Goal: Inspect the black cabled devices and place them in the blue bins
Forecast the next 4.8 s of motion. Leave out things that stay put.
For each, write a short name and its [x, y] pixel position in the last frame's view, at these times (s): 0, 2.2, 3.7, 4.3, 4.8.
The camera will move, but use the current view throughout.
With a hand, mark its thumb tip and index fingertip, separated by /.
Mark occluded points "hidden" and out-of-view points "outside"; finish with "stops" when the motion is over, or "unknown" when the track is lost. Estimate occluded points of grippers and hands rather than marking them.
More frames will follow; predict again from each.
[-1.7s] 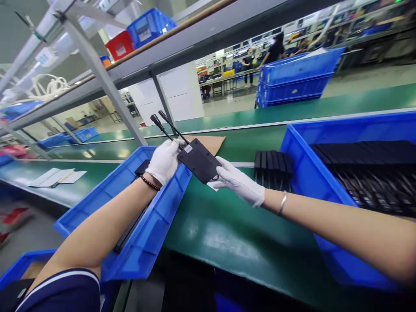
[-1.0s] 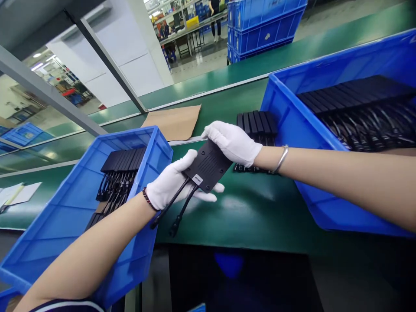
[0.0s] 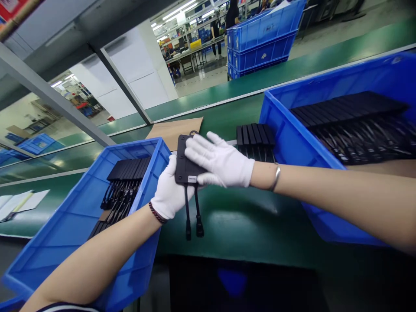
black device with two cables: [190, 159] [201, 172] [190, 164] [187, 162] [186, 156]
left hand: [174, 155]/[191, 149] [212, 184]/[209, 165] unknown
right hand: [194, 183]/[182, 153] [205, 151]/[203, 152] [193, 174]/[202, 172] [197, 182]/[194, 182] [203, 175]/[197, 171]

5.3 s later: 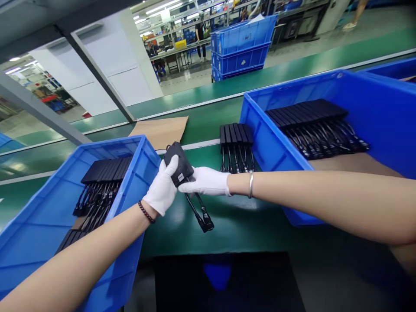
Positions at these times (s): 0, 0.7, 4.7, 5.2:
black device with two cables: [178, 165] [200, 137] hidden [217, 137]
black device with two cables: hidden hidden outside [176, 141]
left hand: [175, 156]/[173, 152] [201, 137]/[201, 137] outside [170, 145]/[160, 128]
right hand: [178, 190]/[179, 181] [211, 244]/[204, 227] [186, 194]/[174, 183] [180, 157]/[183, 156]

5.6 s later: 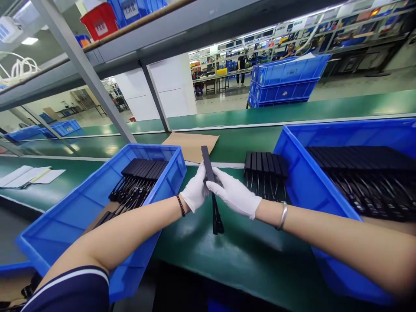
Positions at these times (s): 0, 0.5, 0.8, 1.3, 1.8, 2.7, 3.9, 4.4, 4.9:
black device with two cables: [208, 166] [210, 166] [217, 165] [218, 169] [221, 167] [217, 179] [212, 162] stops
right hand: [206, 184]/[203, 169] [206, 190]/[207, 164] [210, 194]/[227, 146] [231, 150]/[228, 151] [225, 160]/[216, 164] [216, 166]/[211, 178] [213, 174]/[220, 151] [212, 182]/[214, 180] [214, 178]/[219, 180]

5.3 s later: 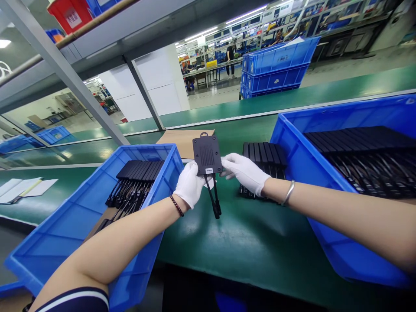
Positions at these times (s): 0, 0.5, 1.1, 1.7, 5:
black device with two cables: [207, 154] [209, 155] [210, 155] [208, 162] [251, 146]
left hand: [197, 163]/[200, 162] [198, 162]/[202, 159] [198, 161]/[204, 156] [229, 186]/[215, 163] [269, 151]/[266, 141]
right hand: [221, 161]/[219, 164] [221, 159]/[220, 164] [221, 160]/[220, 163] [216, 175]/[213, 172] unknown

